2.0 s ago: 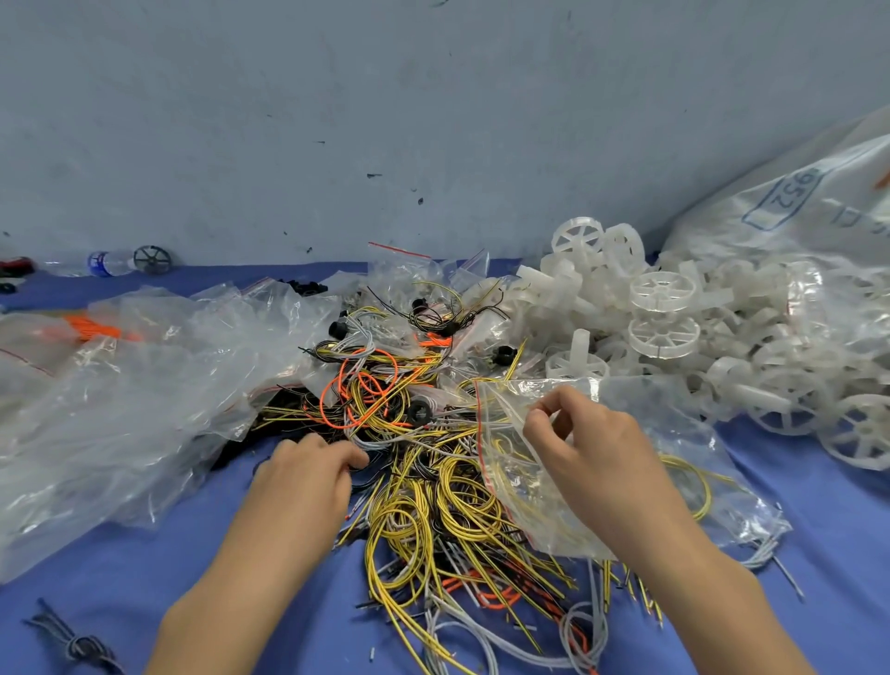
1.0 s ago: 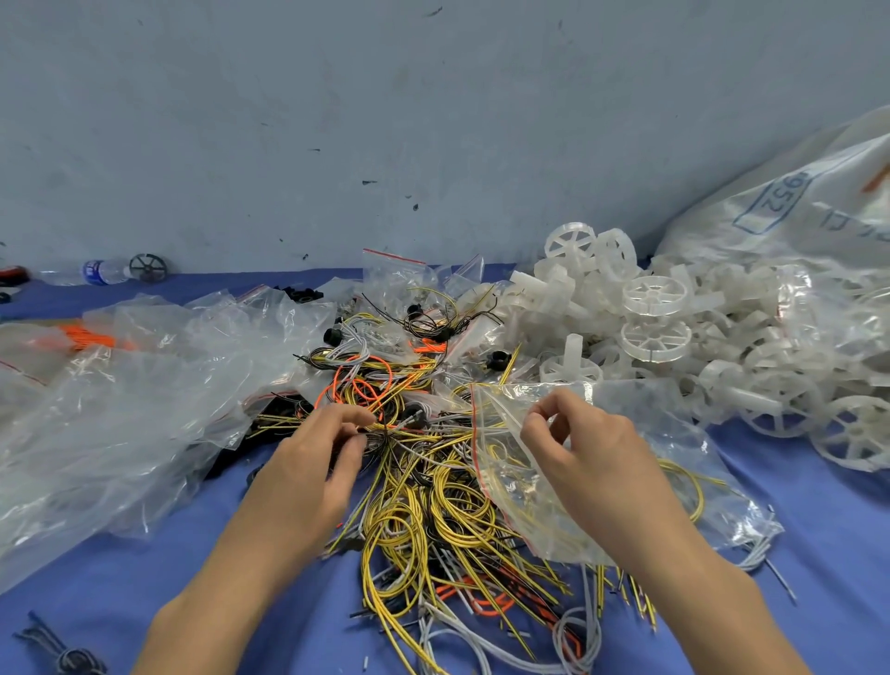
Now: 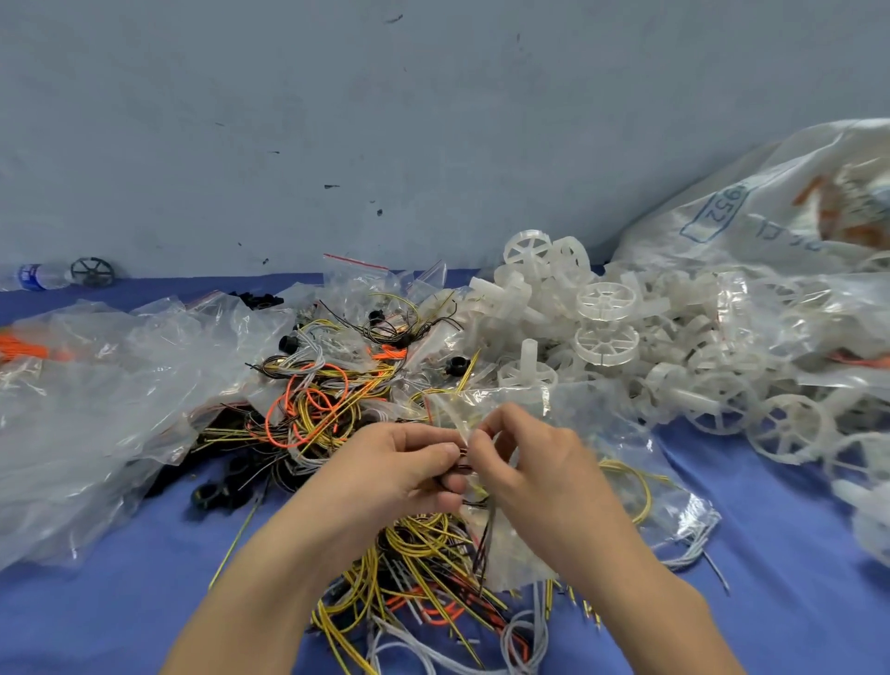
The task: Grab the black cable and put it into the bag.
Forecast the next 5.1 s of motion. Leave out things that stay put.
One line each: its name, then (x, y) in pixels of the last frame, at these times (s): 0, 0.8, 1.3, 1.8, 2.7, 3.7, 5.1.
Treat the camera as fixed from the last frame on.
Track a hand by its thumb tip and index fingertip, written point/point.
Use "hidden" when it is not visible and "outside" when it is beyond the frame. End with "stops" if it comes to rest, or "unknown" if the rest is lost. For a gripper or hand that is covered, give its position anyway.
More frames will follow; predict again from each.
clear zip bag with red strip: (577, 473) (600, 460) (565, 461) (563, 458) (559, 469) (569, 475) (569, 470)
coiled black cable: (466, 473) hidden hidden hidden hidden (601, 493) hidden
coiled white cable: (403, 654) (403, 654) (403, 654) (403, 654) (403, 654) (403, 654) outside
left hand: (461, 449)/(478, 450) (524, 375)/(512, 385) (427, 372)/(453, 379) (266, 406)/(284, 401) (248, 455)/(258, 469) (316, 453)/(318, 481) (419, 638)/(447, 615)
right hand: (467, 432)/(477, 451) (505, 424)/(512, 440) (527, 392)/(533, 418) (508, 393)/(513, 416) (495, 411)/(500, 432) (439, 469)/(453, 471) (504, 424)/(507, 433)

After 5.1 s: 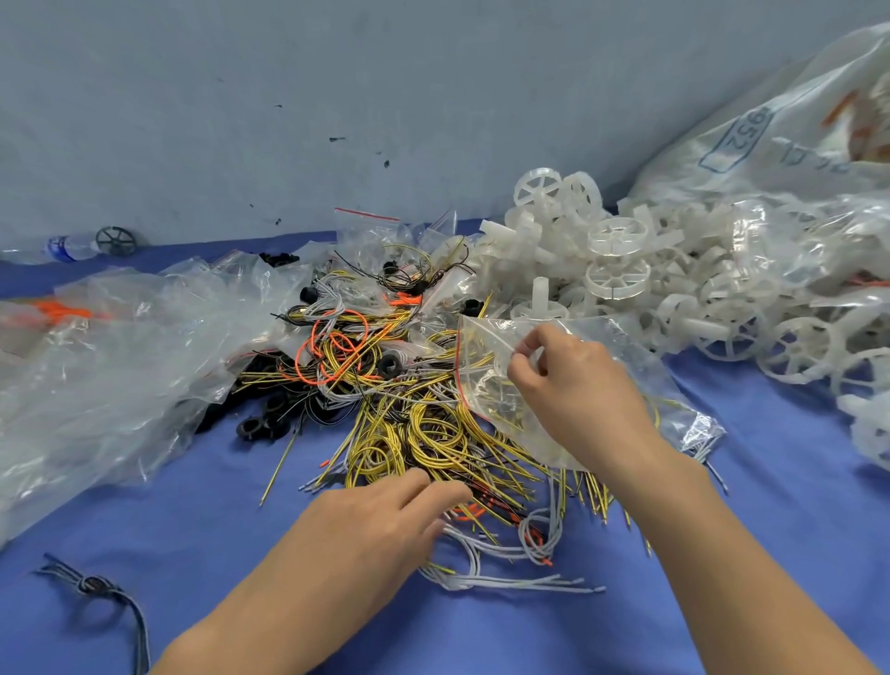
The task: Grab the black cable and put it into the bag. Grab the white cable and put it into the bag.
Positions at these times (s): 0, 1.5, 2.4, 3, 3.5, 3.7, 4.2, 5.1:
clear zip bag with red strip: (577, 390) (582, 385) (596, 373) (634, 369) (625, 389) (613, 391) (584, 386) (593, 397)
coiled white cable: (452, 560) (423, 360) (472, 346) hidden hidden hidden hidden hidden
white plastic wheel with stem: (540, 312) (540, 312) (540, 312) (540, 312) (540, 312) (540, 312) (540, 312) (474, 239)
left hand: (444, 528)/(467, 510) (422, 344)/(433, 340) (477, 337)/(482, 349) (569, 360)/(580, 359) (515, 418)/(516, 411) (531, 339)/(561, 368) (412, 288)/(445, 313) (439, 251)/(456, 272)
right hand: (515, 351)/(519, 360) (525, 343)/(524, 353) (524, 323)/(531, 340) (507, 324)/(520, 331) (525, 322)/(525, 328) (521, 321)/(519, 329) (562, 313)/(552, 331) (543, 327)/(539, 345)

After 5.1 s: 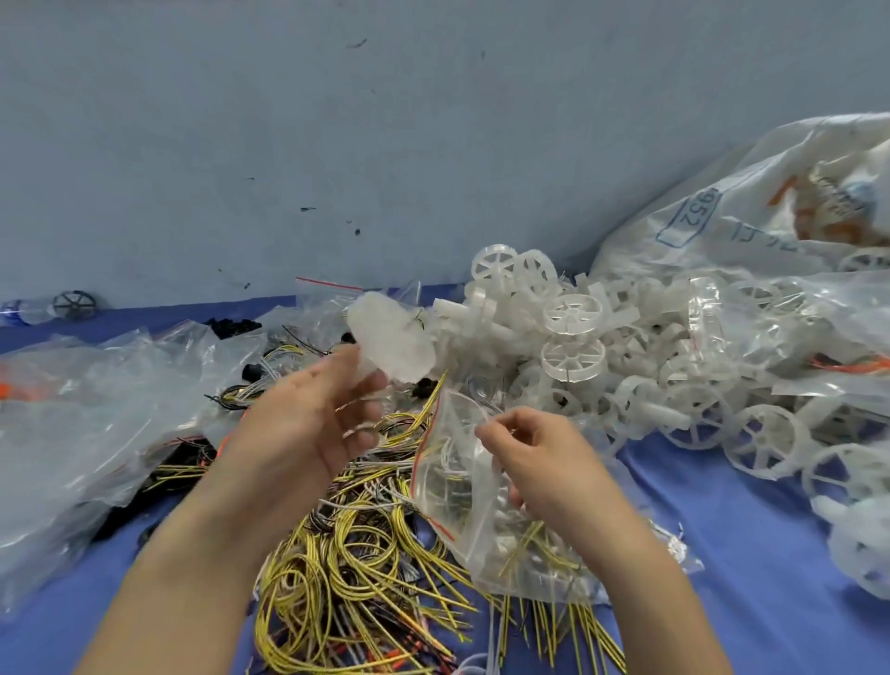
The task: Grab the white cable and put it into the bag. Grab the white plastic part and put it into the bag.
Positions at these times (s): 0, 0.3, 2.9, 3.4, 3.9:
clear zip bag with red strip: (535, 508) (531, 514) hidden (553, 487) (548, 492)
white plastic wheel with stem: (389, 338) (428, 446) hidden (580, 447) (569, 451)
white plastic wheel with stem: (573, 358) (573, 358) (584, 358) (376, 420) (423, 427)
left hand: (358, 348)/(379, 368) (388, 460)/(416, 450) (580, 341)/(564, 338) (354, 433)/(379, 446) (414, 445)/(416, 417)
right hand: (482, 423)/(477, 445) (446, 407)/(437, 420) unknown

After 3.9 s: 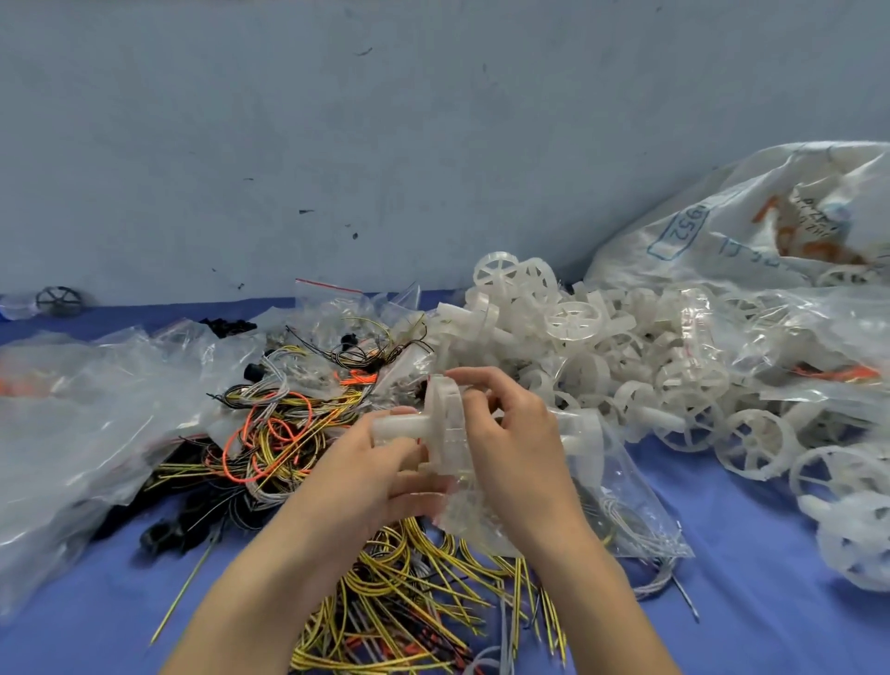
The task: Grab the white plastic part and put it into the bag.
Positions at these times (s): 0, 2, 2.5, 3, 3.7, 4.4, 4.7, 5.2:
clear zip bag with red strip: (563, 487) (592, 487) (582, 495) (569, 495) (549, 504) (564, 506) (562, 508) (573, 502)
white plastic wheel with stem: (581, 448) (620, 461) (613, 467) (601, 471) (587, 474) (594, 469) (597, 467) (603, 466)
white plastic wheel with stem: (438, 426) hidden (590, 489) (563, 504) hidden hidden hidden hidden
small black plastic cap: hidden (332, 458) (332, 458) (332, 458) (332, 458) (335, 457) (321, 465) (454, 484)
right hand: (469, 388)/(439, 380) (437, 422)/(406, 423) (433, 436)/(405, 432) (437, 410)/(423, 383) (434, 422)/(416, 399) (451, 432)/(428, 424) (463, 441)/(440, 444) (466, 420)/(437, 404)

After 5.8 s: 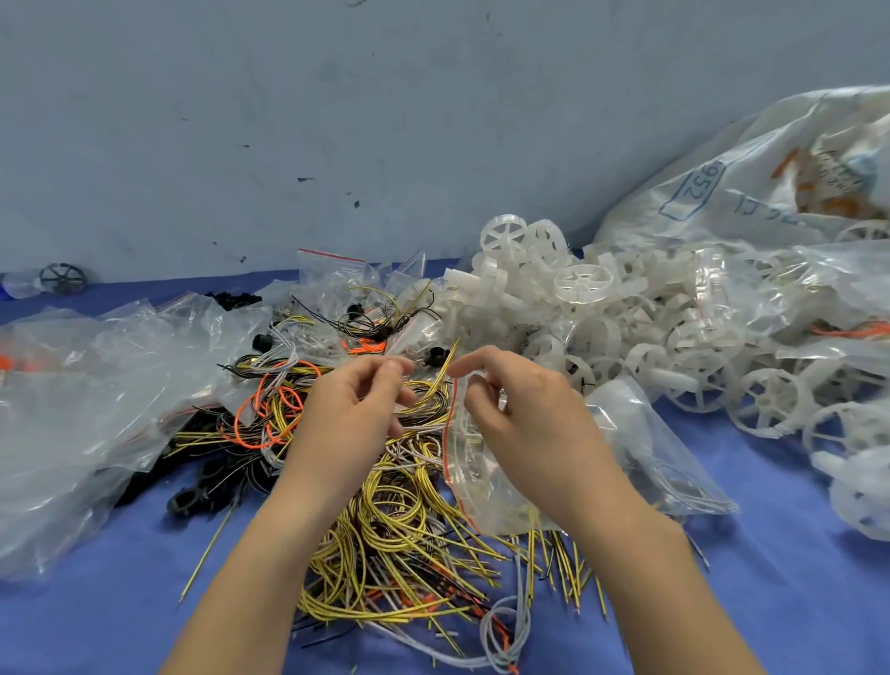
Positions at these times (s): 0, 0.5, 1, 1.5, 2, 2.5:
small clear packet of parts: (309, 341) (338, 344) (356, 292) (365, 401) (365, 409) (374, 396)
left hand: (394, 360)/(416, 364) (328, 345)/(333, 319) (319, 253)/(315, 267) (391, 383)/(411, 384) (401, 401)/(422, 392) (387, 375)/(408, 357)
right hand: (472, 377)/(445, 374) (474, 378)/(447, 379) (478, 375)/(452, 377) (474, 380)/(450, 380) (479, 386)/(455, 390) (485, 382)/(457, 383)

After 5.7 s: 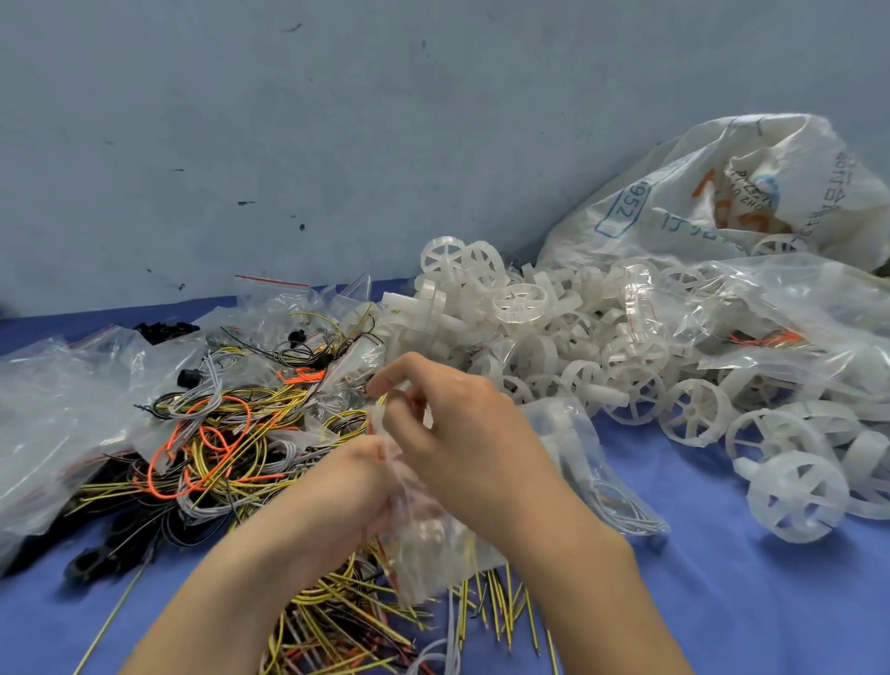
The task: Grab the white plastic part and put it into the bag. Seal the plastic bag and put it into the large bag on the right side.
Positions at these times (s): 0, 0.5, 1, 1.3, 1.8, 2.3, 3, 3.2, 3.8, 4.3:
clear zip bag with red strip: (508, 490) (481, 498) (468, 482) (425, 386) (364, 453) (377, 468) (383, 478) (387, 479) stops
small black plastic cap: hidden hidden hidden (399, 459) (277, 524) hidden hidden hidden hidden hidden
small clear packet of parts: (417, 508) (439, 515) (436, 442) (434, 378) (356, 429) (353, 442) (384, 444) (387, 445) (392, 442) (377, 442)
left hand: (401, 494)/(435, 482) (368, 522)/(396, 541) (388, 530)/(391, 552) (288, 336)/(294, 326) (205, 297)/(188, 255) (296, 286)/(305, 264) (400, 294)/(425, 316) (407, 301)/(420, 317) (405, 289)/(423, 295) (394, 311)/(403, 312)
right hand: (388, 396)/(367, 394) (380, 389)/(371, 393) (390, 382)/(399, 409) (493, 212)/(479, 233) (469, 261)/(454, 286) (438, 295)/(429, 315) (426, 311)/(406, 311) (428, 313)/(407, 307) (429, 316)/(415, 314) (440, 315)/(423, 310)

